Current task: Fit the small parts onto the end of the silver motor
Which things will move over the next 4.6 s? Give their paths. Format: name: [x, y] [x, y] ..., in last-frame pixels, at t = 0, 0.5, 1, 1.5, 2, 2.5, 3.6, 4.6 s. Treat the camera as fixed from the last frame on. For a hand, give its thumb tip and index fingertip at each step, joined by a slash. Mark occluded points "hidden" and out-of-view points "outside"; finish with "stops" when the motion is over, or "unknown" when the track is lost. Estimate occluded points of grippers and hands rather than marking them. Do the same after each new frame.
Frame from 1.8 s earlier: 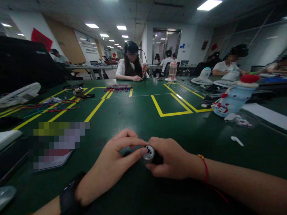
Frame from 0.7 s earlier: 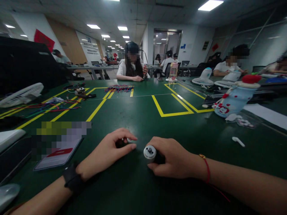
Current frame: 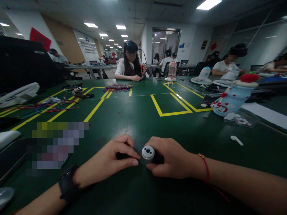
small metal pinion gear: [139, 160] [138, 164] [138, 164] [138, 145] [146, 151] [147, 150] [146, 144] [137, 164]
left hand: [138, 161]/[141, 161] [130, 138]/[131, 143] [129, 142]/[131, 142] [137, 147]/[141, 147] [144, 152]/[152, 150] [119, 126]/[123, 126] [142, 144]/[146, 145] [128, 135]/[130, 139]

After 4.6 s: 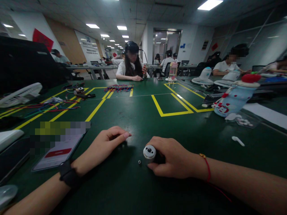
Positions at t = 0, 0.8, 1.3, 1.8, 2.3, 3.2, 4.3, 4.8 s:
small metal pinion gear: [139, 162] [141, 161] [149, 146] [149, 150] [149, 150] [146, 145] [140, 161] [142, 158]
left hand: [130, 134]/[132, 138] [141, 163]/[143, 161] [147, 147]/[151, 147] [134, 138]/[138, 135] [130, 135]/[131, 136] [141, 144]/[145, 145] [122, 127]/[125, 128] [141, 160]/[143, 159]

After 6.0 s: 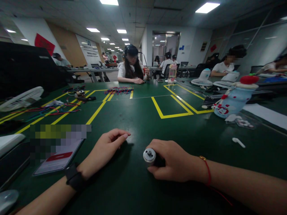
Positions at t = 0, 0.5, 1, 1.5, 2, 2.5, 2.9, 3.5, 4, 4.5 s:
small metal pinion gear: [149, 153] [149, 153] [150, 152] [150, 152] [141, 165] [139, 165] [139, 165] [142, 151] [149, 152] [149, 152]
left hand: [130, 135]/[131, 136] [131, 137]/[134, 137] [147, 150]/[153, 152] [149, 152]/[154, 151] [142, 168]/[144, 167] [139, 158]/[143, 156] [129, 138]/[130, 142] [140, 153]/[144, 153] [145, 148]/[151, 139] [130, 135]/[132, 136]

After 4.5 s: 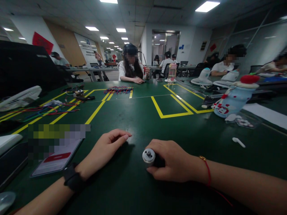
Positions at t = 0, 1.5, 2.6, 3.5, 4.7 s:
left hand: [129, 136]/[131, 137] [139, 164]/[144, 162] [145, 152]/[149, 150] [130, 140]/[131, 142] [140, 162]/[144, 159]

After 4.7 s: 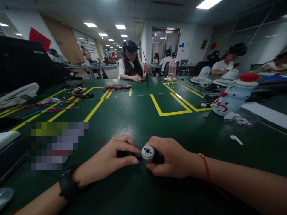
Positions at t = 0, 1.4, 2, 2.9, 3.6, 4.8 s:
small metal pinion gear: [139, 162] [148, 149] [147, 151] [149, 150] [139, 163] [138, 149]
left hand: [137, 158]/[142, 155] [147, 151]/[153, 147] [132, 139]/[135, 141] [146, 150]/[151, 150] [140, 165]/[141, 161] [138, 150]/[141, 150]

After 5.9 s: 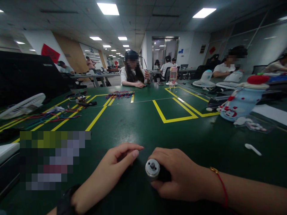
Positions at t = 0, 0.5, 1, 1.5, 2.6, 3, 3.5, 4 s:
small metal pinion gear: [152, 165] [152, 165] [152, 165] [143, 176] [142, 183] [154, 167] [158, 169] [154, 169]
left hand: [140, 152]/[144, 150] [126, 140]/[129, 140] [151, 168]/[155, 161] [142, 179]/[144, 179] [141, 194]/[144, 173] [150, 167]/[156, 165] [158, 169]/[162, 171] [125, 142]/[128, 140]
right hand: [157, 188]/[151, 171] [156, 188]/[151, 172] [156, 188]/[152, 173] [157, 188]/[151, 172] [160, 192]/[153, 175] [159, 191]/[157, 175] [158, 191]/[156, 176] [159, 194]/[153, 175]

